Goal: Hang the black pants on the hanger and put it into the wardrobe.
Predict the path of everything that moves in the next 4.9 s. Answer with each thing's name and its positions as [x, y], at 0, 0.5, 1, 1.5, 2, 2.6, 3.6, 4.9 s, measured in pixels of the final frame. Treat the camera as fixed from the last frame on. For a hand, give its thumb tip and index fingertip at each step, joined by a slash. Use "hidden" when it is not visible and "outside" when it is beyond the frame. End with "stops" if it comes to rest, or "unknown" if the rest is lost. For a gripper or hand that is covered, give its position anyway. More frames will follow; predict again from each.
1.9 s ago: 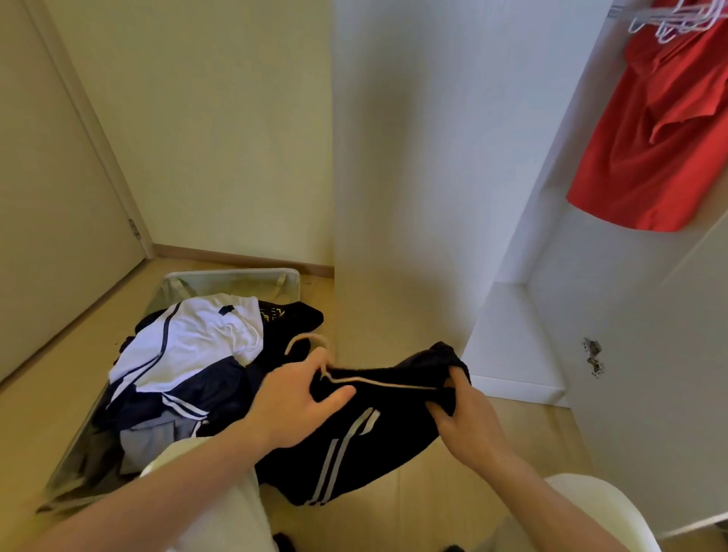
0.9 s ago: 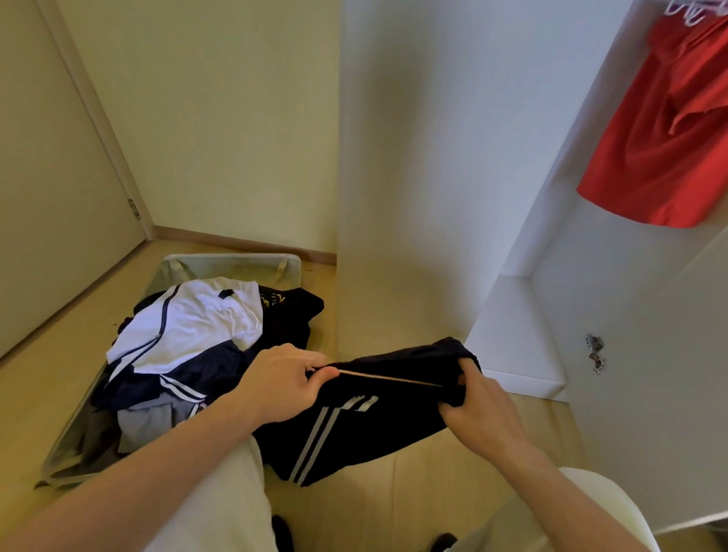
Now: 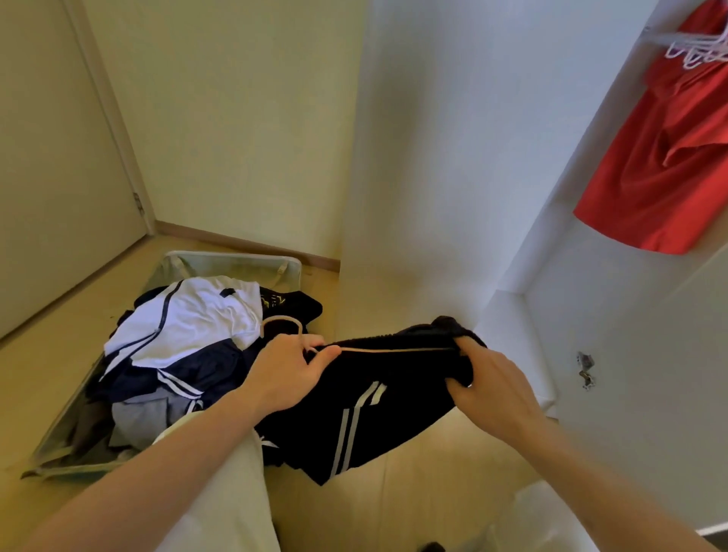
black pants with white stripes: [364, 398] [376, 375] [447, 436] [463, 388] [493, 301] [518, 315] [446, 363] [454, 315]
pink wire hanger: [324, 348] [373, 286] [524, 374] [554, 285] [608, 200] [620, 177] [499, 298] [527, 166]
left hand: [338, 347]/[330, 369] [393, 275]/[388, 301] [413, 320]/[420, 294] [349, 175]/[341, 221] [324, 22]/[348, 69] [411, 56]/[407, 113] [515, 92]/[532, 108] [450, 141]/[454, 172]
right hand: [455, 377]/[441, 346] [416, 341]/[450, 279] [490, 348]/[495, 395] [536, 267]/[541, 295] [571, 194]/[620, 229] [565, 165]/[566, 208] [453, 319]/[439, 316] [590, 226]/[568, 265]

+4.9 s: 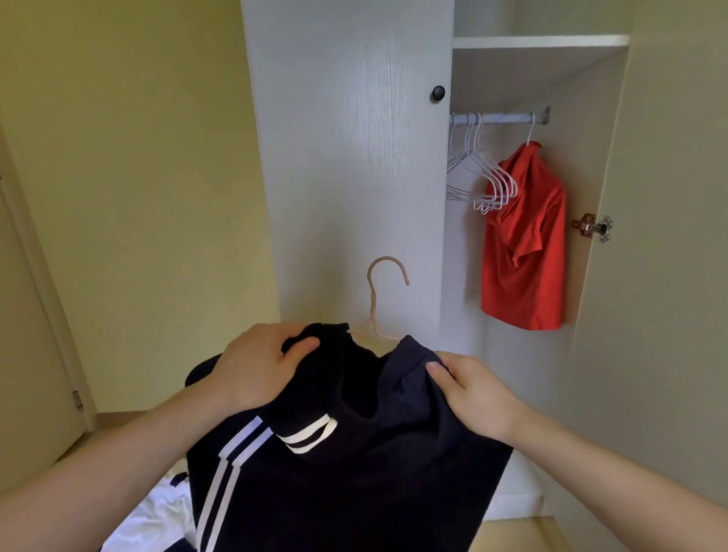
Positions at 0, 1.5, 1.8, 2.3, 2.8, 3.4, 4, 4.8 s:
black pants with white stripes: [353, 455] [456, 239] hidden [496, 188] [670, 39] hidden [680, 172] [543, 171]
pink wire hanger: [373, 332] [390, 242] [438, 249] [444, 220] [463, 197] [509, 191] [594, 174] [557, 176]
left hand: [318, 332]/[323, 352] [392, 268]/[406, 261] [425, 290]/[438, 282] [349, 245]/[347, 223] [438, 203]/[420, 229] [539, 212]/[489, 220] [590, 190]/[567, 169] [550, 199]/[542, 183]
right hand: [428, 358]/[428, 387] [406, 349]/[420, 313] [459, 329]/[438, 311] [512, 283]/[492, 273] [562, 233]/[538, 233] [589, 222]/[558, 225] [663, 243]/[642, 262] [581, 210]/[565, 212]

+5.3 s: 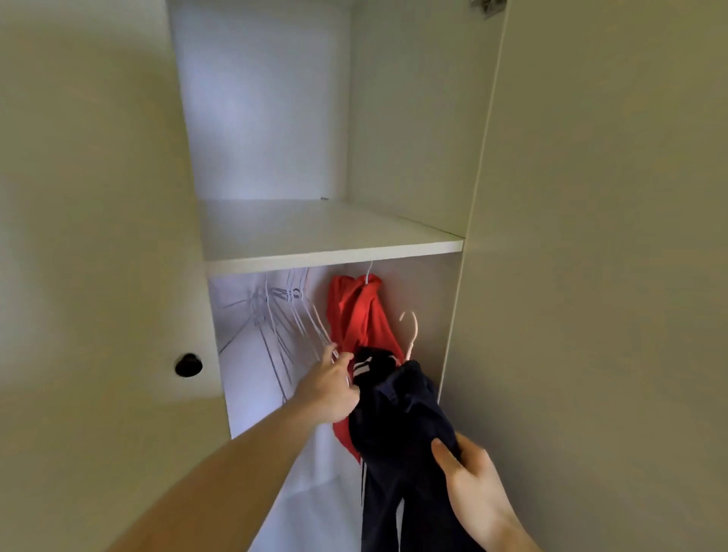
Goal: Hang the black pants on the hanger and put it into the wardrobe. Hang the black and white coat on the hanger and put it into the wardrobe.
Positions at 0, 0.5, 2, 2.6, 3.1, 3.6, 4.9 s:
black pants with white stripes: [407, 450] [376, 403] [358, 383] outside stops
pink wire hanger: [407, 360] [376, 294] hidden hidden hidden hidden hidden
pink wire hanger: hidden hidden hidden [329, 331] [326, 331] [338, 483] outside
bunch of white wire hangers: [298, 324] [288, 334] [286, 337] [271, 334] [249, 339] [263, 348] hidden
left hand: [354, 386]/[352, 354] [330, 379]/[326, 348] [308, 374]/[309, 346] [266, 380]/[276, 348] [269, 394]/[265, 365] [282, 434]/[272, 400] outside
right hand: [434, 442]/[417, 440] [395, 359]/[383, 363] [348, 334]/[347, 329] [336, 341]/[327, 345] [341, 355]/[330, 360] [371, 513]/[366, 532] outside

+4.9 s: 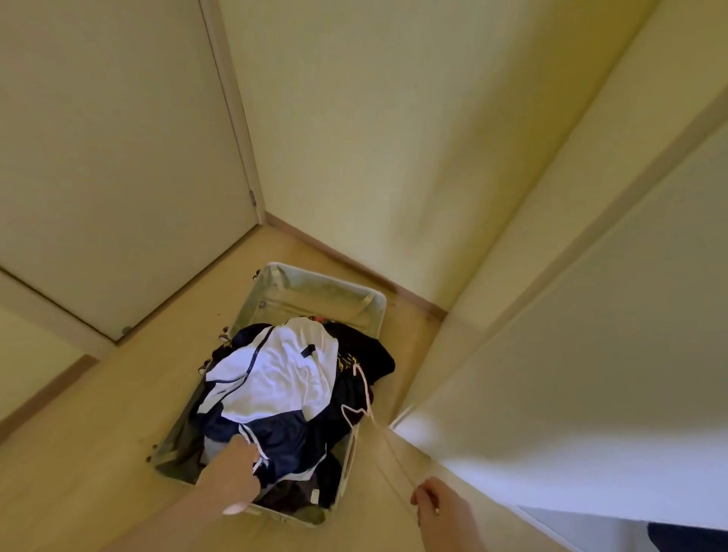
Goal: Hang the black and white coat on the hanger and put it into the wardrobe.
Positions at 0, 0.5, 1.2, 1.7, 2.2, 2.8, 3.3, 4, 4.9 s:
black and white coat: [273, 393] [273, 393] [256, 468] outside outside outside outside outside outside
pink wire hanger: [381, 444] [367, 426] [362, 514] outside outside outside outside outside outside
left hand: [251, 468]/[256, 466] [299, 424]/[301, 410] [271, 432]/[261, 437] outside outside outside outside outside outside
right hand: [421, 501]/[417, 514] [387, 465]/[385, 474] outside outside outside outside outside outside outside

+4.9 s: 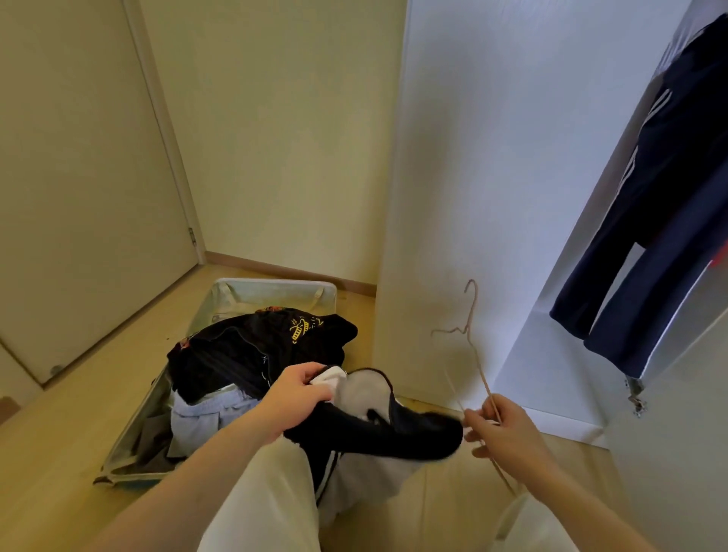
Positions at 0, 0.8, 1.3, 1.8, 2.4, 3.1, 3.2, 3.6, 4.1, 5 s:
black and white coat: [364, 438] [329, 465] [334, 459] [336, 461] [337, 461] [351, 439] [357, 435] [379, 397] [385, 363] [349, 330]
pink wire hanger: [469, 370] [411, 415] [396, 423] [388, 426] [383, 418] [382, 413] [387, 407] [455, 341] [463, 311] [399, 225]
left hand: [329, 395]/[342, 380] [303, 401]/[310, 391] [299, 405]/[315, 389] [300, 405]/[315, 389] [299, 406]/[315, 388] [333, 379]/[330, 359] [347, 365]/[346, 344] [452, 331]/[446, 308] [403, 261]/[386, 264] [341, 197]/[300, 219]
right hand: [465, 412]/[487, 424] [485, 405]/[500, 448] [458, 413]/[467, 449] [448, 420]/[455, 452] [447, 414]/[455, 451] [433, 415]/[437, 447] [446, 414]/[440, 436] [462, 379]/[454, 417] [497, 348]/[462, 381] [508, 351]/[491, 351]

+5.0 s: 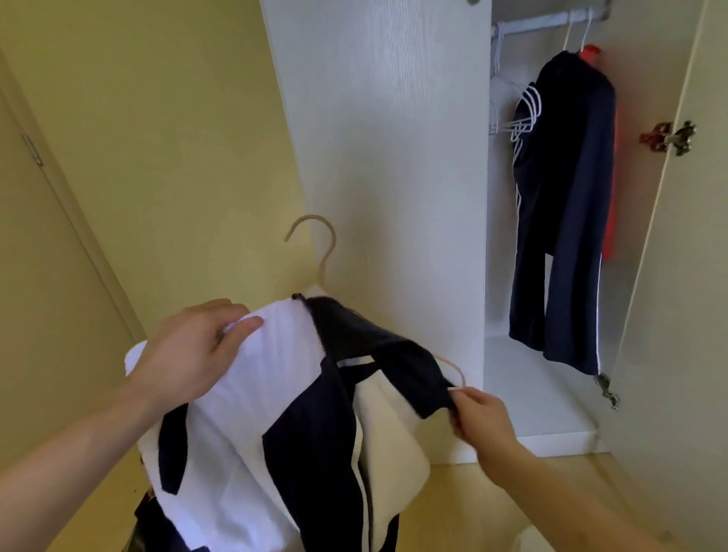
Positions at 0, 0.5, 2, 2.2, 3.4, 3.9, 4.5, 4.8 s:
black and white coat: [296, 432] [317, 439] [378, 343] [396, 336] [627, 189] [663, 152] [601, 134] [623, 62]
pink wire hanger: [318, 319] [334, 366] [360, 259] [377, 256] [622, 57] [692, 31] [621, 53] outside
bunch of white wire hangers: [514, 112] [514, 112] [514, 112] [514, 112] [514, 112] [514, 112] [508, 98] [493, 109]
left hand: [255, 315]/[221, 345] [277, 369]/[250, 389] [332, 267]/[318, 288] [332, 229]/[343, 265] [578, 121]/[549, 94] [564, 136]/[545, 110] [554, 89]/[558, 74] [557, 83]/[554, 93]
right hand: [454, 399]/[439, 404] [444, 298]/[426, 288] [442, 278]/[466, 301] [464, 271]/[480, 298] outside outside/[718, 139] [660, 111]/[641, 121] [678, 45]/[660, 46]

